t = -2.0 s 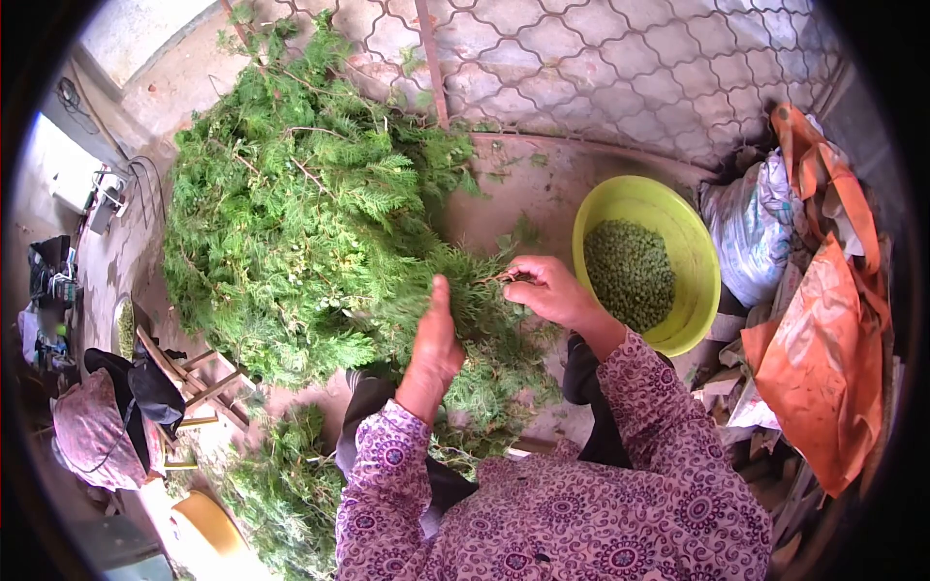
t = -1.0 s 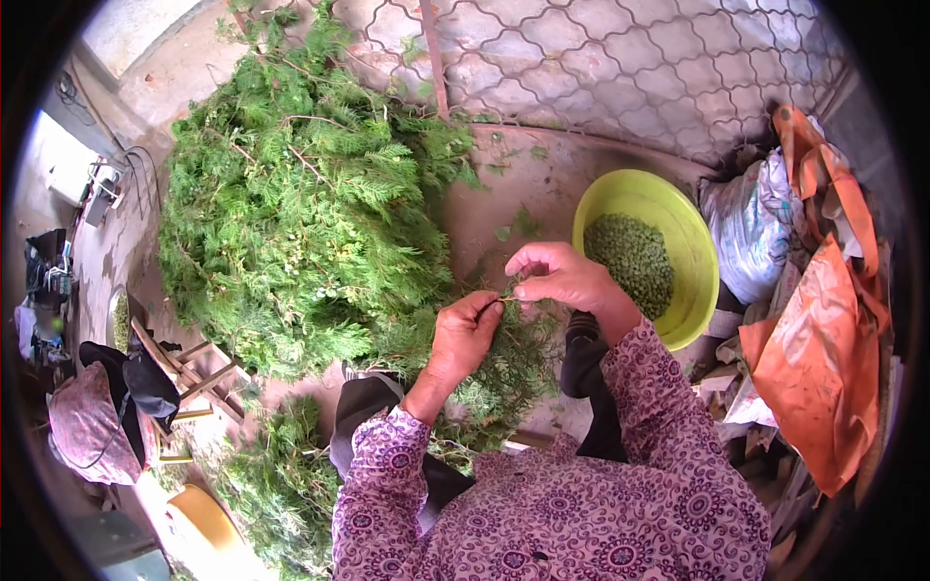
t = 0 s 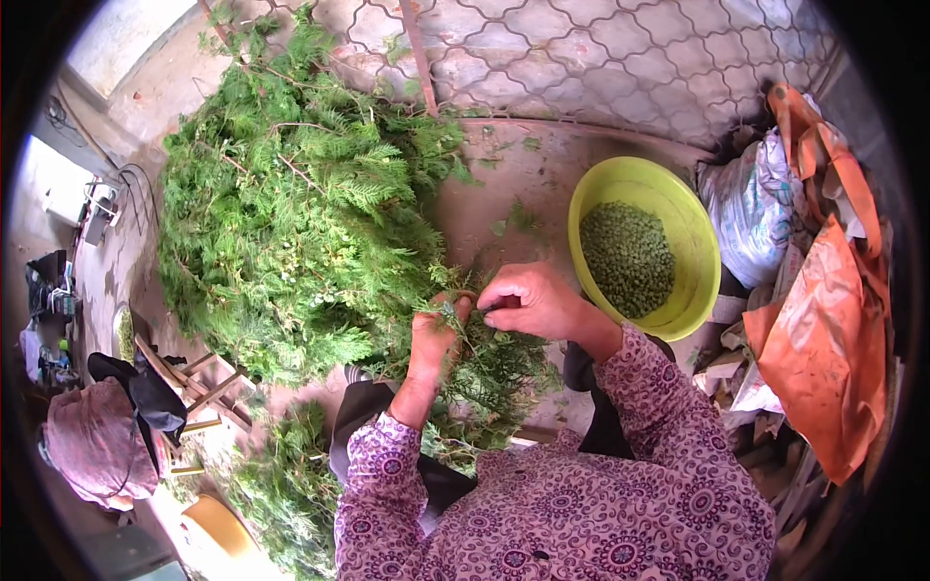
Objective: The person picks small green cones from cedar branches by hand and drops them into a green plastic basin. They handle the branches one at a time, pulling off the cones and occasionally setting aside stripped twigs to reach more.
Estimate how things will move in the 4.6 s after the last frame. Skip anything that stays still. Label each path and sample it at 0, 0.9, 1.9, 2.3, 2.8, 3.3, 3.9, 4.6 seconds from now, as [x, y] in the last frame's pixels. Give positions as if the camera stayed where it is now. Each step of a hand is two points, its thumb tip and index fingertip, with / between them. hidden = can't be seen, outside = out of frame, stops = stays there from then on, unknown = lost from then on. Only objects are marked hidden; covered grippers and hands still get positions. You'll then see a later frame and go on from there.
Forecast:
leafy cedar sprig: [472, 331] [480, 327] [484, 339] [466, 322] [484, 318] [486, 308] [475, 300] [485, 298]
left hand: [469, 304]/[476, 296] [467, 305]/[456, 324] [486, 330]/[499, 326] [456, 301]/[476, 302] [479, 310]/[492, 304] [490, 305]/[494, 299] [469, 301]/[470, 292] [482, 311]/[486, 303]
right hand: [492, 319]/[487, 306] [523, 285]/[520, 281] [503, 317]/[491, 306] [537, 248]/[525, 252] [508, 300]/[499, 285] [516, 290]/[521, 273] [524, 261]/[520, 261] [506, 298]/[511, 309]

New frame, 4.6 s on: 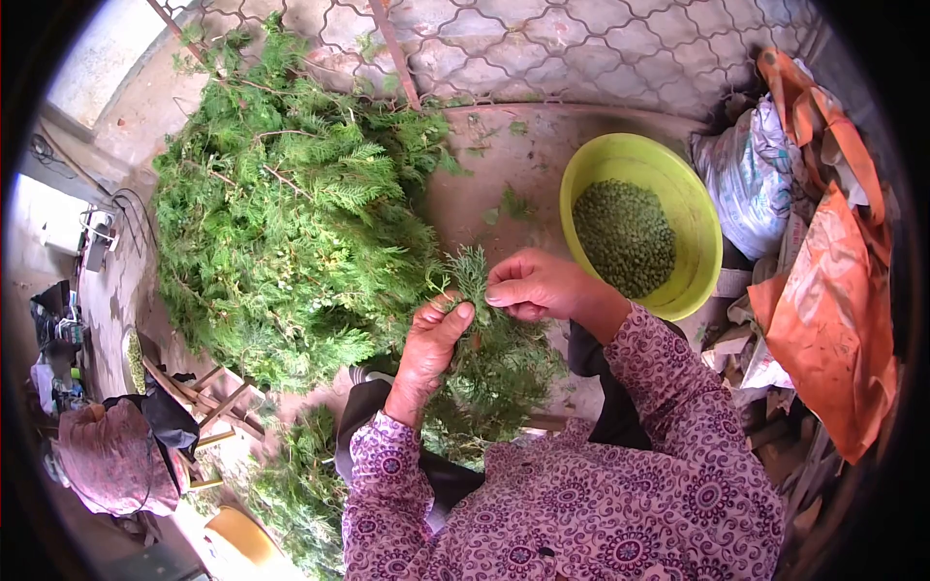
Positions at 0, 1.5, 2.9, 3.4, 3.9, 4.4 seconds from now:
leafy cedar sprig: [469, 296] [455, 367] hidden hidden hidden hidden
cedar branch with thick forked stem: hidden hidden [465, 348] [465, 348] [440, 353] [417, 302]
left hand: [467, 309]/[471, 300] [409, 330]/[429, 333] [310, 483]/[288, 469] [394, 381]/[380, 362] [384, 364]/[369, 348] [431, 341]/[391, 302]
right hand: [489, 295]/[496, 305] [661, 227]/[666, 200] [615, 285]/[613, 279] [508, 358]/[518, 341] [479, 353]/[482, 346] [450, 346]/[446, 338]

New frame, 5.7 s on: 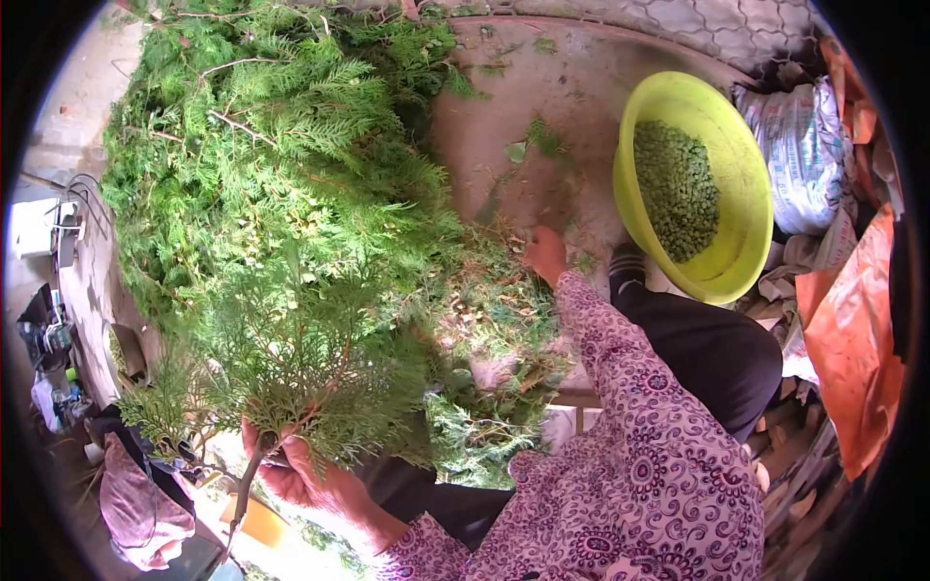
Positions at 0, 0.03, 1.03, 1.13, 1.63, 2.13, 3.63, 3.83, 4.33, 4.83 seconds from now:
cedar branch with thick forked stem: [291, 375] [291, 374] [294, 388] [294, 389] [299, 373] [288, 367] [295, 382] [297, 383] [295, 404] [280, 374]
left hand: [277, 437]/[246, 416] [278, 437]/[246, 416] [290, 442]/[257, 424] [290, 442]/[256, 424] [297, 435]/[261, 417] [289, 432]/[253, 410] [291, 448]/[255, 428] [289, 447]/[255, 429] [283, 453]/[252, 436] [275, 447]/[242, 428]
right hand: [534, 243]/[534, 237] [537, 242]/[536, 235] [503, 247]/[501, 233] [498, 247]/[499, 238] [526, 247]/[518, 252] [549, 358]/[553, 358] [524, 296]/[524, 295] [532, 282]/[531, 283] [496, 267]/[497, 260] [528, 287]/[523, 277]

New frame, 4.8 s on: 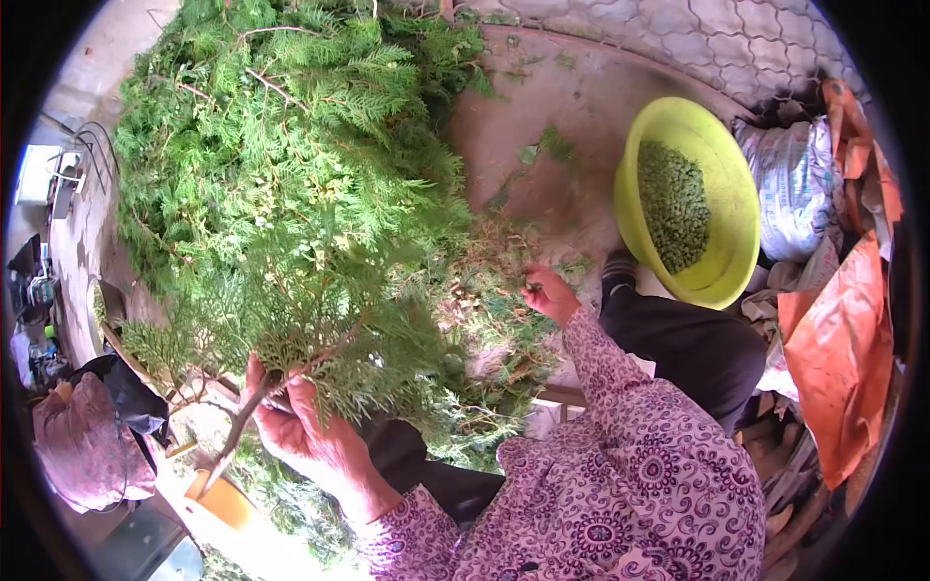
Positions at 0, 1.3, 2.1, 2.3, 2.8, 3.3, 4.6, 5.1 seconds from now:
cedar branch with thick forked stem: [288, 322] [269, 347] [279, 356] [273, 355] [273, 359] [277, 363] hidden hidden
left hand: [289, 376]/[253, 357] [263, 378]/[232, 359] [266, 383]/[241, 363] [266, 388]/[237, 370] [268, 394]/[235, 374] [267, 399]/[239, 380] unknown
right hand: [528, 278]/[524, 268] [517, 324]/[514, 286] [497, 375]/[499, 365] [496, 390]/[496, 383] [515, 311]/[511, 299] [520, 354]/[518, 345] [457, 277]/[456, 270] [457, 289]/[456, 289]

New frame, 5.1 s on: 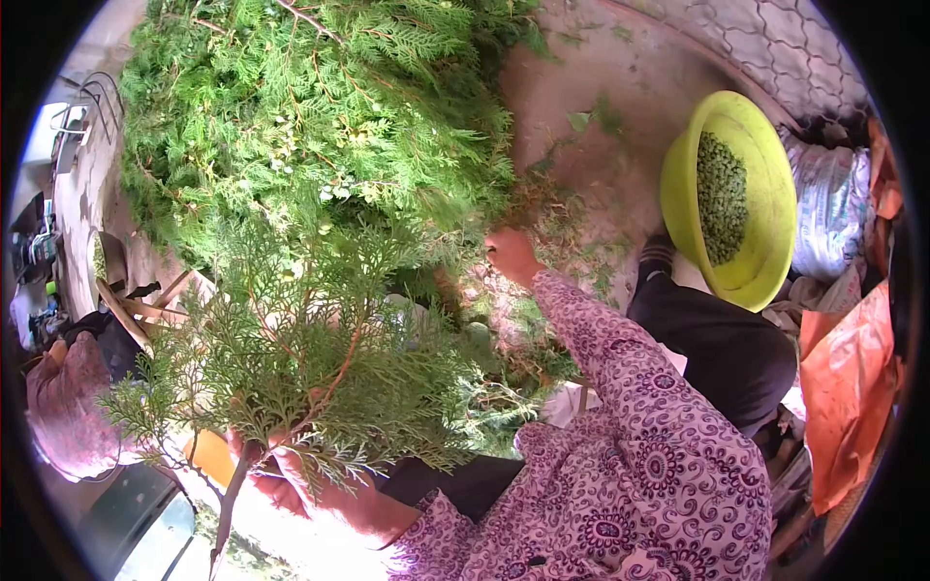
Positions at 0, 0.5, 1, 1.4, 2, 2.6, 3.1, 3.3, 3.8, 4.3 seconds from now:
cedar branch with thick forked stem: hidden hidden [287, 367] [291, 365] [287, 374] [309, 365] [305, 346] [292, 351] [268, 384] [246, 391]
handful of small green cones: hidden hidden hidden hidden hidden [559, 380] [774, 263] hidden hidden hidden
right hand: [492, 255]/[491, 255] [510, 274]/[505, 269] [508, 258]/[506, 258] [500, 280]/[501, 281] [489, 340]/[491, 341] [558, 367]/[542, 368] [770, 270]/[775, 255] [693, 302]/[702, 293] [594, 339]/[598, 320] [494, 372]/[482, 351]

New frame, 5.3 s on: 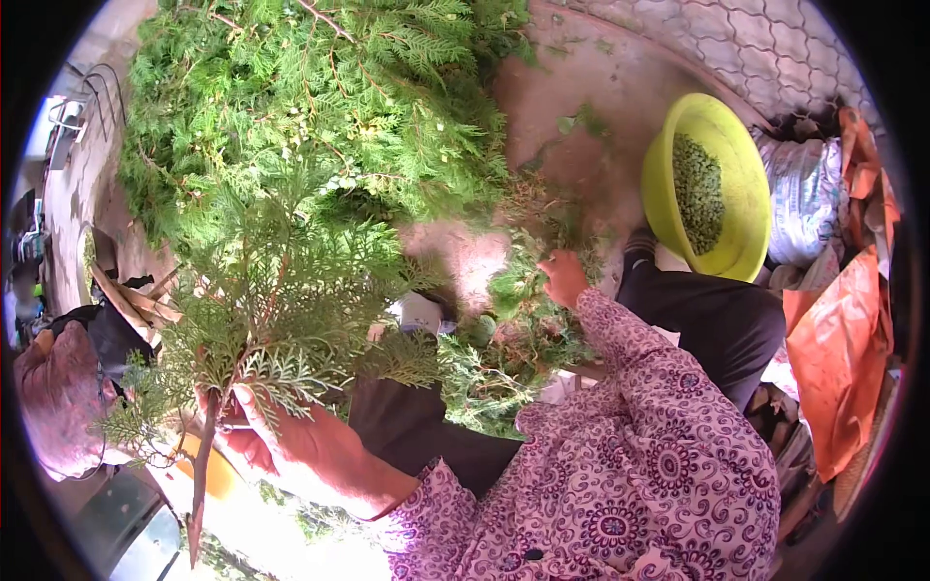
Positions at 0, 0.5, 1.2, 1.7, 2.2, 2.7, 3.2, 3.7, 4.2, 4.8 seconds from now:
cedar branch with thick forked stem: [262, 331] [317, 252] [580, 150] [659, 153] [670, 138] [694, 129] [666, 147] [632, 154] [558, 121] [491, 104]
left hand: [233, 388]/[209, 377] [322, 281]/[279, 245] [609, 183]/[590, 149] [678, 225]/[669, 149] [632, 168]/[611, 139] [719, 251]/[672, 159] [670, 214]/[652, 181] [620, 141]/[621, 135] [504, 114]/[524, 97] [420, 108]/[441, 107]
right hand: [549, 282]/[541, 264] [590, 236]/[588, 205] [695, 227]/[685, 160] [687, 175]/[676, 152] [718, 134]/[697, 128] [737, 133]/[726, 134] [717, 139]/[699, 131] [758, 138]/[742, 130] [688, 233]/[672, 228] [682, 341]/[662, 344]

